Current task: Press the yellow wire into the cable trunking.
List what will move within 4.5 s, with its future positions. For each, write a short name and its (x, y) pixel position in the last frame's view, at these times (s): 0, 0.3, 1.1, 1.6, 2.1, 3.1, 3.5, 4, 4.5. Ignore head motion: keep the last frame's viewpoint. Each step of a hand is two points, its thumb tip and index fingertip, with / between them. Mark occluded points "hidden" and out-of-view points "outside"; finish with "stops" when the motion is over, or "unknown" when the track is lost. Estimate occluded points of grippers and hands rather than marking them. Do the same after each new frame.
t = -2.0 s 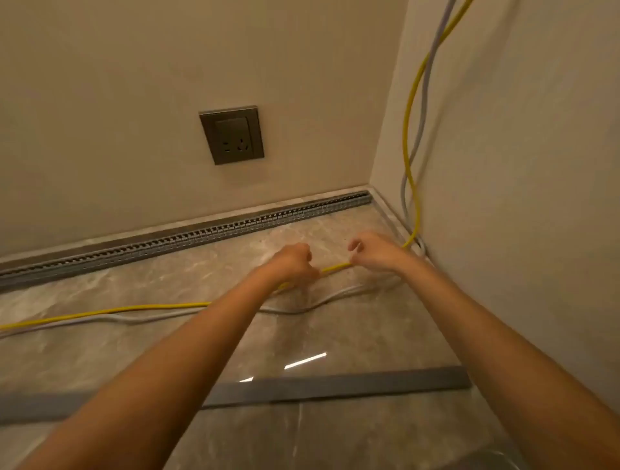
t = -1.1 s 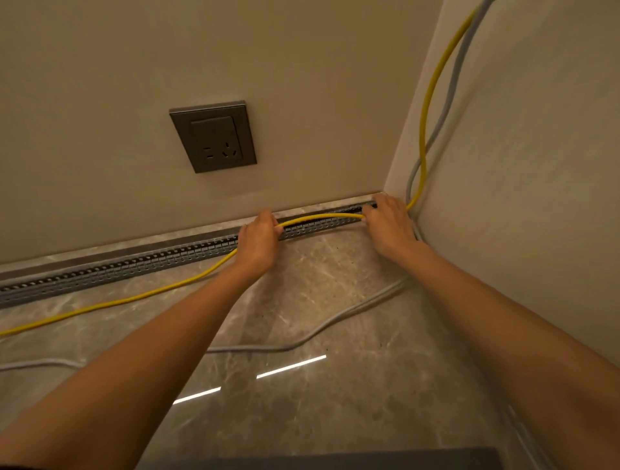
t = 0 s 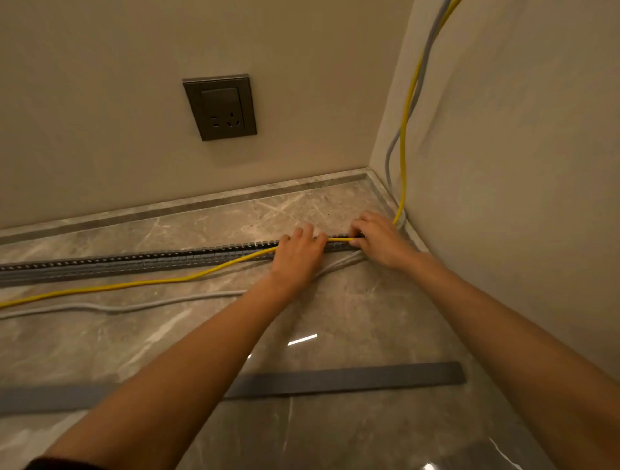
yellow wire: (337, 239) (344, 241) (303, 234) (248, 242) (244, 246) (219, 243) (163, 254) (161, 250) (146, 253)
slotted gray cable trunking: (179, 260) (189, 261) (156, 260) (138, 260) (134, 259) (116, 260) (81, 263) (80, 263) (65, 266)
left hand: (318, 247)/(319, 227) (312, 246)/(316, 232) (276, 235)/(285, 230) (217, 253)/(220, 249) (219, 265)/(223, 262) (190, 265)/(200, 254) (121, 276)/(127, 264) (130, 249)/(137, 251) (111, 269)/(130, 256)
right hand: (351, 239)/(353, 235) (376, 238)/(369, 237) (332, 235)/(324, 218) (272, 245)/(267, 238) (278, 241)/(274, 240) (230, 244)/(221, 234) (187, 246)/(188, 244) (195, 245)/(202, 244) (176, 258)/(185, 244)

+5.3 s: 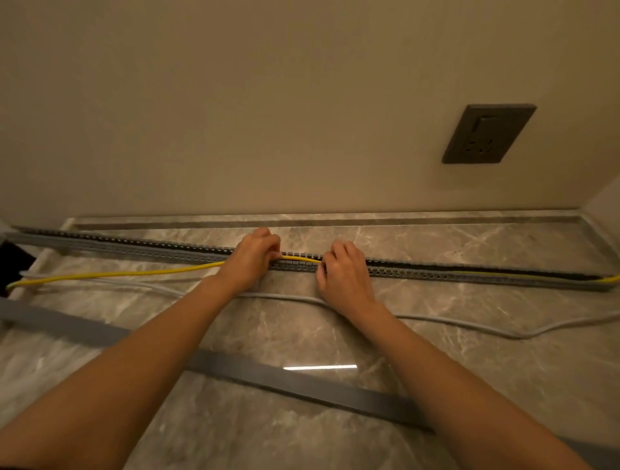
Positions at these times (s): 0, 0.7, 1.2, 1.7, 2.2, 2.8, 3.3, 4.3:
yellow wire: (300, 259) (268, 263) (196, 258) (203, 250) (198, 255) (101, 249) (96, 246) (85, 242)
slotted gray cable trunking: (295, 264) (271, 267) (268, 267) (264, 265) (268, 264) (222, 263) (192, 262) (185, 262)
left hand: (273, 252)/(270, 255) (243, 257)/(258, 250) (148, 282)/(150, 266) (165, 242)/(170, 242) (172, 260)/(169, 262) (90, 263)/(80, 238) (50, 249)/(59, 244) (32, 235)/(34, 230)
right hand: (320, 273)/(326, 278) (282, 268)/(276, 255) (220, 264)/(223, 257) (227, 271)/(228, 264) (227, 264)/(225, 259) (138, 258)/(135, 243) (131, 267)/(120, 264) (124, 257)/(121, 250)

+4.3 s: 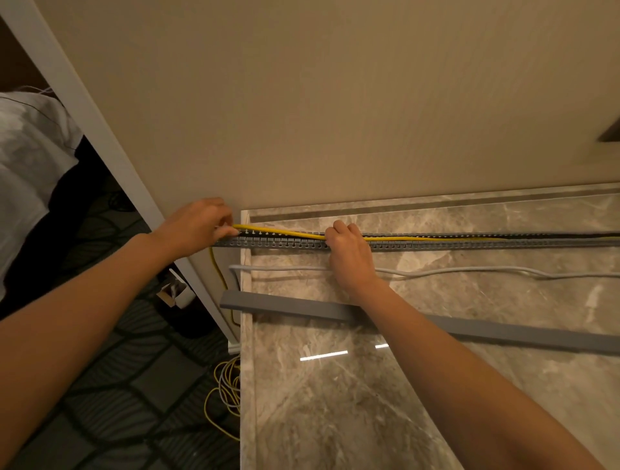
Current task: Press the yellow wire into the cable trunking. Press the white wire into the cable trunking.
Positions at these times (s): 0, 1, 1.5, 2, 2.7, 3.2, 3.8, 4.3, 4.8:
yellow wire: (291, 233) (293, 233) (291, 229) (310, 233) (275, 226) (473, 239) stops
white wire: (494, 268) (494, 268) (494, 268) (494, 268) (494, 268) (377, 250) (375, 248) (389, 256) (384, 252)
slotted gray cable trunking: (426, 241) (414, 243) (406, 243) (415, 242) (416, 244) (409, 241) (395, 241) (397, 242) (407, 242)
left hand: (235, 229)/(229, 224) (239, 222)/(219, 228) (224, 222)/(219, 221) (242, 259)/(248, 249) (215, 265)/(229, 241) (227, 245)/(229, 235) (205, 231)/(213, 220) (207, 229)/(221, 229) (241, 233)/(245, 231)
right hand: (344, 243)/(329, 238) (341, 243)/(329, 237) (341, 242)/(332, 237) (343, 257)/(333, 245) (294, 263)/(295, 260) (269, 232)/(279, 236) (272, 220)/(280, 230) (284, 222)/(285, 228) (297, 233)/(290, 231)

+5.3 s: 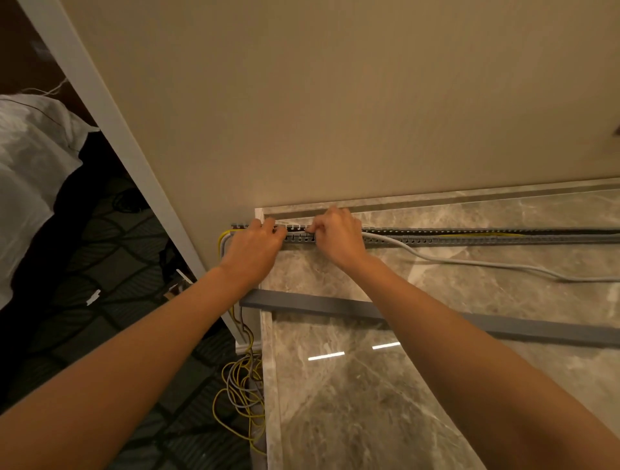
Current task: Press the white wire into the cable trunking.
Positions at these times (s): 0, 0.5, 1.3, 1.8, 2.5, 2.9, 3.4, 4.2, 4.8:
white wire: (392, 241) (436, 259) (476, 251) (428, 240) (498, 239) (457, 233) (501, 232) (526, 234) (547, 232)
slotted gray cable trunking: (431, 236) (454, 237) (486, 237) (521, 238) (513, 237) (479, 237) (524, 237) (563, 238) (575, 238)
left hand: (262, 254)/(265, 241) (317, 230)/(321, 227) (375, 230)/(370, 229) (418, 236)/(404, 232) (444, 232)/(439, 219) (435, 232)/(433, 225) (517, 233)/(519, 220) (558, 232)/(546, 229) (561, 236)/(549, 229)
right hand: (321, 226)/(308, 226) (384, 242)/(369, 224) (406, 228)/(393, 223) (474, 243)/(454, 229) (468, 230)/(461, 234) (521, 242)/(508, 226) (559, 241)/(552, 223) (558, 238)/(546, 227) (601, 224)/(588, 224)

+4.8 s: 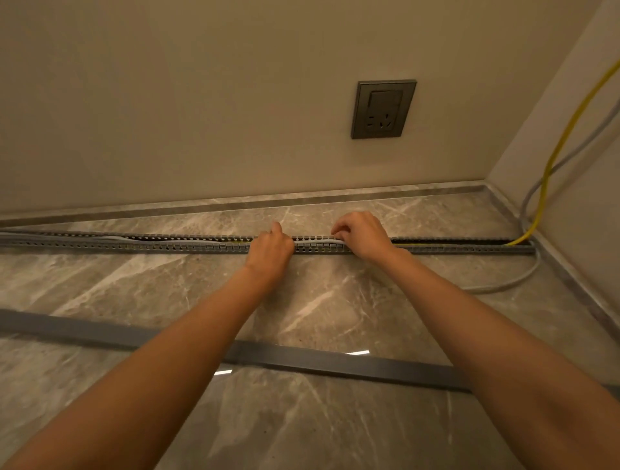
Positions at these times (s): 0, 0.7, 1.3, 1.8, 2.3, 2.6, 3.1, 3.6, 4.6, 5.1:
white wire: (315, 241) (355, 243) (390, 235) (389, 242) (394, 243) (385, 241) (373, 244) (416, 241) (479, 244) (478, 246)
slotted gray cable trunking: (295, 246) (273, 246) (288, 252) (292, 252) (292, 249) (275, 246) (265, 250) (279, 251) (314, 253) (319, 257)
left hand: (273, 243)/(279, 236) (323, 235)/(326, 228) (367, 238)/(364, 237) (377, 241)/(378, 238) (370, 247)/(379, 234) (356, 235)/(358, 230) (348, 241)/(352, 233) (385, 249)/(397, 238) (455, 244)/(459, 233) (448, 241)/(454, 235)
right hand: (336, 231)/(331, 231) (386, 251)/(375, 233) (401, 241)/(399, 228) (402, 240)/(390, 236) (404, 247)/(401, 233) (416, 247)/(405, 234) (407, 243)/(391, 244) (443, 244)/(435, 237) (502, 253)/(489, 242) (523, 247)/(503, 230)

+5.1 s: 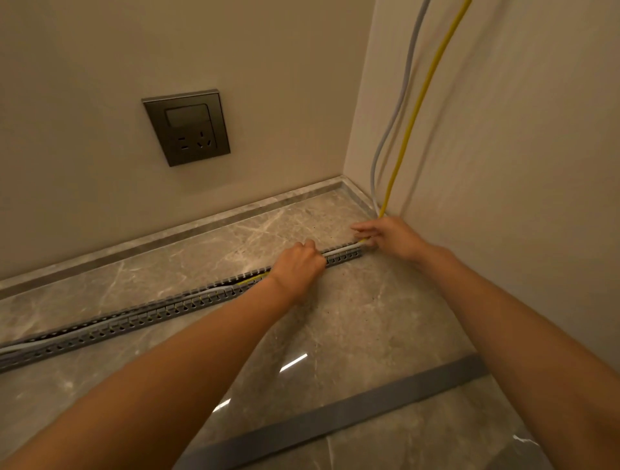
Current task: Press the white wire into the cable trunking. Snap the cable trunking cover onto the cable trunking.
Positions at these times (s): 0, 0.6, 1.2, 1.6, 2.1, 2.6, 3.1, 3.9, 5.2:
white wire: (339, 251) (337, 250) (211, 287) stops
slotted gray cable trunking: (189, 302) (194, 299) (178, 292) (169, 290) (169, 290) (169, 290) (169, 290) (179, 289) (184, 295)
flat gray trunking cover: (310, 424) (310, 424) (310, 424) (310, 424) (156, 445) (173, 368) (189, 318) (195, 304) (197, 316)
left hand: (307, 255)/(316, 245) (299, 262)/(309, 242) (310, 266)/(302, 252) (383, 412)/(359, 365) (336, 406)/(329, 369) (316, 312)/(318, 302) (319, 264)/(312, 248) (320, 260)/(313, 248) (322, 270)/(317, 255)
right hand: (379, 239)/(361, 226) (373, 242)/(358, 234) (365, 277)/(353, 255) (420, 364)/(409, 339) (410, 376)/(402, 353) (362, 303)/(353, 291) (353, 254)/(350, 245) (349, 257)/(354, 250) (355, 271)/(349, 256)

